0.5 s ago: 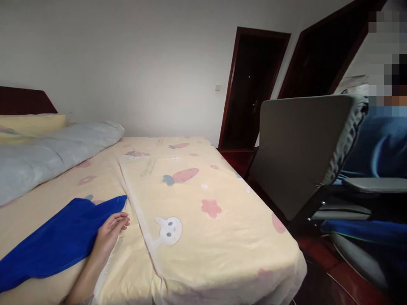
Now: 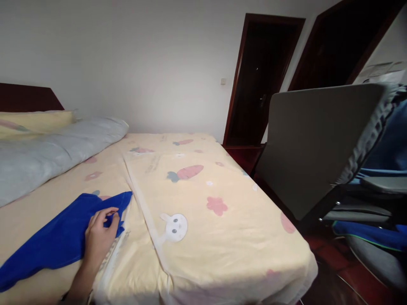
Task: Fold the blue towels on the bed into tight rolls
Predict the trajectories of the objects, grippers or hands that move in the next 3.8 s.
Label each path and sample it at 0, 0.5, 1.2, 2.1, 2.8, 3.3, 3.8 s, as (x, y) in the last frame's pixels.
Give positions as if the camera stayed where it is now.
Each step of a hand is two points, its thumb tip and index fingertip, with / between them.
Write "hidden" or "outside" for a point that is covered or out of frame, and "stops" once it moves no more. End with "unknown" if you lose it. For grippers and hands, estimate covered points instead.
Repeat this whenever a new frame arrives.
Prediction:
blue towel with white tag: (69, 229) (67, 232) (105, 239) outside hidden hidden (186, 216)
left hand: (116, 214)/(117, 210) (115, 234)/(113, 223) (166, 248)/(170, 253) outside unknown

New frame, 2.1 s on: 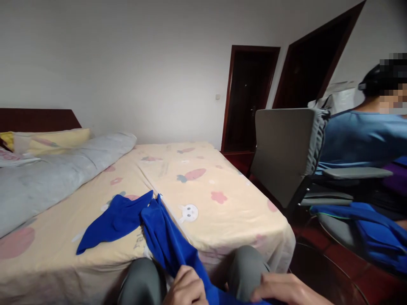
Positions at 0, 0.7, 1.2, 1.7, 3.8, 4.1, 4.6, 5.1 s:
blue towel with white tag: (178, 254) outside hidden (205, 185) (194, 198) (189, 145) (192, 185) (193, 197)

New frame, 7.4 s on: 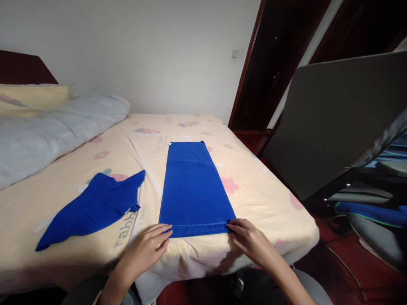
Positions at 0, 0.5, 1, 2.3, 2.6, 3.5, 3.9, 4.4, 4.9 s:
left hand: (168, 239)/(176, 232) (163, 225)/(167, 222) (163, 217)/(158, 211) (159, 222)/(162, 222) (183, 231)/(193, 223) (166, 230)/(173, 227) (165, 228)/(171, 225) (162, 227)/(169, 224) (158, 229)/(166, 227)
right hand: (234, 233)/(225, 225) (232, 219)/(224, 216) (232, 209)/(230, 203) (232, 213)/(230, 213) (210, 224)/(203, 217) (232, 224)/(223, 217) (232, 224)/(224, 218) (236, 222)/(224, 217) (241, 222)/(229, 216)

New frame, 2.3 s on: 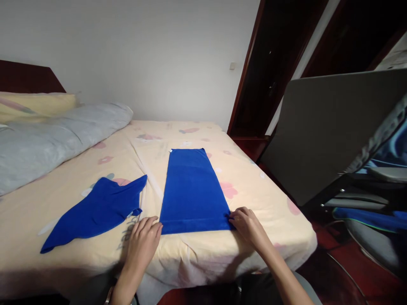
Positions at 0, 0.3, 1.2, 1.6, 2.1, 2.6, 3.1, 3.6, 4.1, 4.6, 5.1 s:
left hand: (160, 225)/(163, 225) (183, 234)/(193, 226) (167, 233)/(174, 230) (165, 232)/(171, 229) (163, 231)/(170, 228) (159, 233)/(167, 230) (163, 226)/(165, 222) (162, 218)/(161, 214) (163, 223)/(161, 218) (175, 228)/(179, 224) (180, 232)/(187, 226)
right hand: (231, 218)/(229, 217) (210, 228)/(203, 220) (231, 228)/(222, 221) (231, 228)/(223, 222) (235, 226)/(224, 221) (240, 226)/(228, 221) (234, 215)/(229, 215) (235, 214)/(233, 209) (232, 216)/(232, 211) (225, 218)/(219, 216) (218, 226)/(210, 220)

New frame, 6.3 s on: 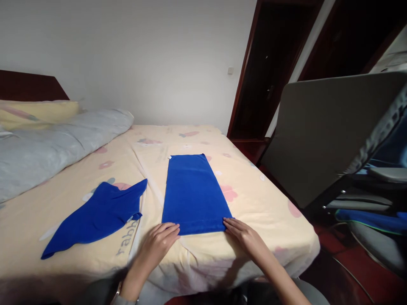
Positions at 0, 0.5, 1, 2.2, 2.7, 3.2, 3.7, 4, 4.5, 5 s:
left hand: (177, 236)/(183, 231) (166, 235)/(172, 231) (159, 227)/(165, 223) (166, 210)/(162, 217) (166, 209)/(162, 211) (164, 216)/(159, 218) (164, 228)/(158, 229) (160, 226)/(158, 228) (183, 240)/(192, 231) (171, 241)/(177, 231)
right hand: (230, 230)/(220, 222) (229, 229)/(223, 221) (233, 220)/(225, 214) (228, 204)/(228, 206) (230, 203)/(229, 203) (233, 210)/(233, 209) (235, 220)/(234, 217) (235, 219)/(233, 217) (214, 236)/(204, 223) (229, 235)/(219, 222)

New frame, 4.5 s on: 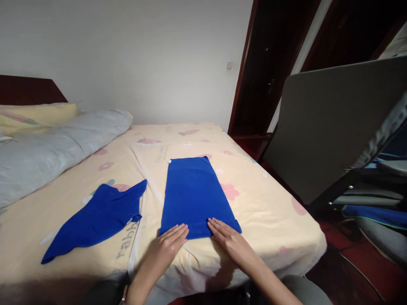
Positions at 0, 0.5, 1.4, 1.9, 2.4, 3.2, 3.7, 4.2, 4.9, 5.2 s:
blue towel with white tag: (195, 197) (193, 198) (194, 189) (193, 189) (194, 190) (194, 195) (194, 194) (194, 195) (194, 194) (193, 188)
left hand: (183, 241)/(193, 231) (171, 242)/(177, 232) (163, 213)/(161, 221) (166, 212)/(163, 218) (166, 210)/(159, 211) (173, 223)/(177, 219) (177, 233)/(188, 223) (173, 233)/(182, 226) (164, 228)/(173, 221) (166, 207)/(166, 201)
right hand: (214, 236)/(204, 223) (231, 235)/(220, 222) (230, 204)/(228, 203) (228, 203)/(226, 202) (230, 202)/(229, 199) (224, 214)/(218, 209) (215, 227)/(206, 216) (228, 226)/(219, 214) (227, 221)/(220, 213) (226, 199)/(224, 195)

